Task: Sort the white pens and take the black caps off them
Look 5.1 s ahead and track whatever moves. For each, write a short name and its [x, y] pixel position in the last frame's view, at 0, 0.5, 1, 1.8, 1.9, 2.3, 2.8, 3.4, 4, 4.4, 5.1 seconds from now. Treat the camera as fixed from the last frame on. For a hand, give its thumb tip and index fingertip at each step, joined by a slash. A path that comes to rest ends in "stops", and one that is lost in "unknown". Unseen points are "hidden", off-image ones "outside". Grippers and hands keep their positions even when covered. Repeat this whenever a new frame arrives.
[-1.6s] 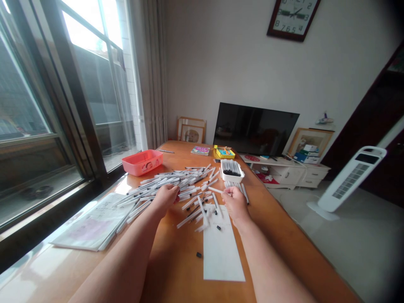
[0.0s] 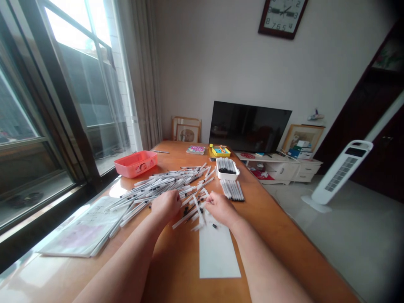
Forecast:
white pen: hidden hidden hidden [204, 194] [204, 194] [204, 192] [203, 191] [205, 194] [204, 193] [199, 202] [186, 189]
left hand: [179, 201]/[178, 203] [189, 205]/[187, 209] [169, 198]/[173, 197] [202, 200]/[199, 201] [205, 199]/[200, 201] [208, 194]/[201, 201] [205, 193]/[202, 201] [209, 195]/[202, 202] [207, 192]/[204, 202] [203, 193]/[205, 202] [184, 183]/[187, 181]
right hand: [208, 205]/[209, 206] [201, 203]/[212, 202] [212, 201]/[215, 202] [215, 183]/[213, 190] [212, 184]/[210, 191] [212, 184]/[210, 189] [212, 184]/[208, 188] [213, 184]/[212, 189] [212, 184]/[209, 188] [228, 177]/[223, 181] [194, 199]/[194, 209]

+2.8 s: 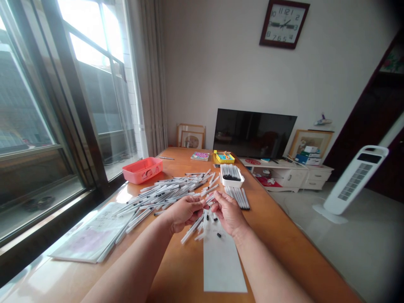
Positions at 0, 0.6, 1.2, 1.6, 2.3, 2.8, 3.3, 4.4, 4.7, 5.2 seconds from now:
white pen: [207, 199] [209, 201] [208, 201] [203, 209] [190, 197] [193, 197] [194, 197] [194, 196] [193, 197] [187, 195]
left hand: [209, 201]/[206, 209] [213, 203]/[206, 210] [211, 200]/[208, 210] [207, 201]/[209, 210] [189, 190]/[192, 188] [192, 188]/[188, 193] [192, 188]/[187, 193] [194, 188]/[188, 194] [192, 188]/[186, 194] [189, 187]/[182, 194]
right hand: [216, 192]/[212, 196] [217, 191]/[216, 196] [216, 192]/[213, 196] [232, 185]/[227, 188] [199, 206]/[198, 217] [199, 206]/[202, 211] [200, 205]/[203, 210] [199, 206]/[204, 209] [200, 206]/[203, 212] [209, 208]/[207, 205]

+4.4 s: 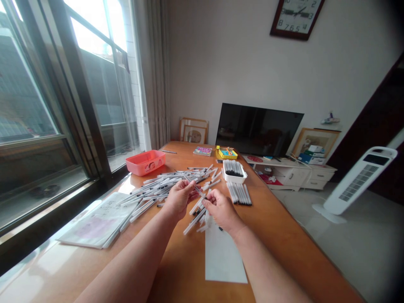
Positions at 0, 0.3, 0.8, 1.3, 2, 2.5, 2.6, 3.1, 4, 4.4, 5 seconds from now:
white pen: [197, 189] [197, 189] [190, 188] [168, 174] hidden hidden hidden hidden hidden hidden hidden
white pen: hidden hidden hidden hidden hidden hidden [196, 190] [210, 196] [192, 195] [194, 192] [198, 188]
left hand: [197, 181]/[191, 187] [196, 181]/[189, 187] [192, 180]/[185, 187] [179, 175]/[177, 181] [185, 198]/[186, 198] [186, 197]/[186, 199] [195, 195]/[194, 197] [217, 198]/[212, 205] [193, 188]/[195, 185] [190, 182]/[191, 179] [193, 180]/[191, 183]
right hand: [202, 199]/[206, 203] [203, 199]/[206, 205] [211, 201]/[209, 199] [216, 200]/[217, 206] [227, 201]/[226, 208] [222, 197]/[222, 204] [219, 192]/[217, 199] [216, 187]/[215, 195] [212, 196]/[209, 193] [199, 202]/[198, 211] [203, 196]/[204, 202]

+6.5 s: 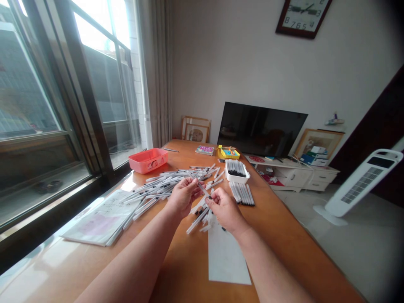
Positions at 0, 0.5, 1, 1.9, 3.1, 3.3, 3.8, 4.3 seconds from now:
white pen: [203, 189] [188, 181] [193, 182] hidden hidden hidden hidden hidden
white pen: hidden hidden hidden hidden [214, 194] [209, 191] [199, 185] [200, 184]
left hand: [199, 180]/[195, 183] [190, 177]/[186, 180] [195, 188]/[192, 189] [186, 198]/[184, 202] [219, 191]/[215, 203] [211, 189]/[211, 197] [202, 185]/[201, 187] [204, 182]/[202, 183]
right hand: [206, 200]/[211, 202] [213, 202]/[215, 207] [225, 204]/[228, 209] [220, 201]/[221, 207] [245, 181]/[243, 188] [244, 182]/[241, 187] [212, 196]/[211, 205] [209, 197]/[210, 206]

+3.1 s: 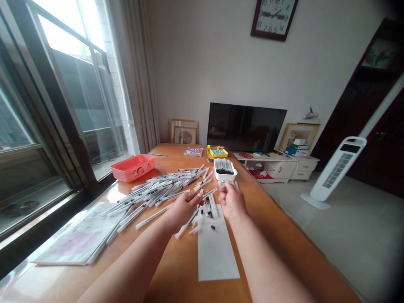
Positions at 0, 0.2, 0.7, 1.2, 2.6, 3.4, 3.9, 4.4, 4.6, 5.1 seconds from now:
white pen: [199, 195] [194, 193] [185, 188] [185, 187] [189, 191] [190, 192] [190, 192] [176, 184] [184, 194] hidden
left hand: [204, 192]/[201, 204] [197, 190]/[198, 198] [188, 188]/[187, 189] [188, 185]/[187, 186] [188, 184]/[185, 189] [185, 184]/[180, 189] [187, 184]/[182, 190] [180, 191]/[177, 195] [182, 198]/[181, 202] [166, 202]/[169, 198]
right hand: [229, 179]/[228, 186] [229, 180]/[226, 185] [198, 198]/[198, 207] [195, 199]/[197, 208] [195, 197]/[199, 202] [199, 197]/[202, 201] [202, 194]/[208, 193] [213, 195]/[216, 195] [208, 199]/[210, 198] [195, 209]/[190, 200]

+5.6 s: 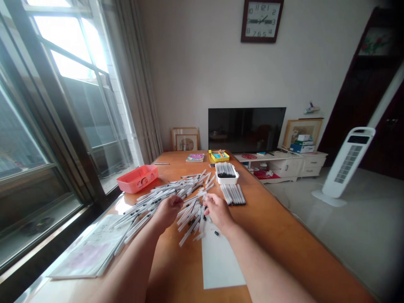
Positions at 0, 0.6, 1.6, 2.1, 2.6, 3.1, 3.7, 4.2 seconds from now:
white pen: [193, 199] [209, 200] [203, 203] [188, 201] [183, 196] [188, 201] stops
left hand: [184, 205]/[184, 205] [207, 202]/[201, 211] [204, 199]/[204, 210] [190, 197]/[194, 196] [184, 194]/[185, 193] [185, 191]/[182, 196] stops

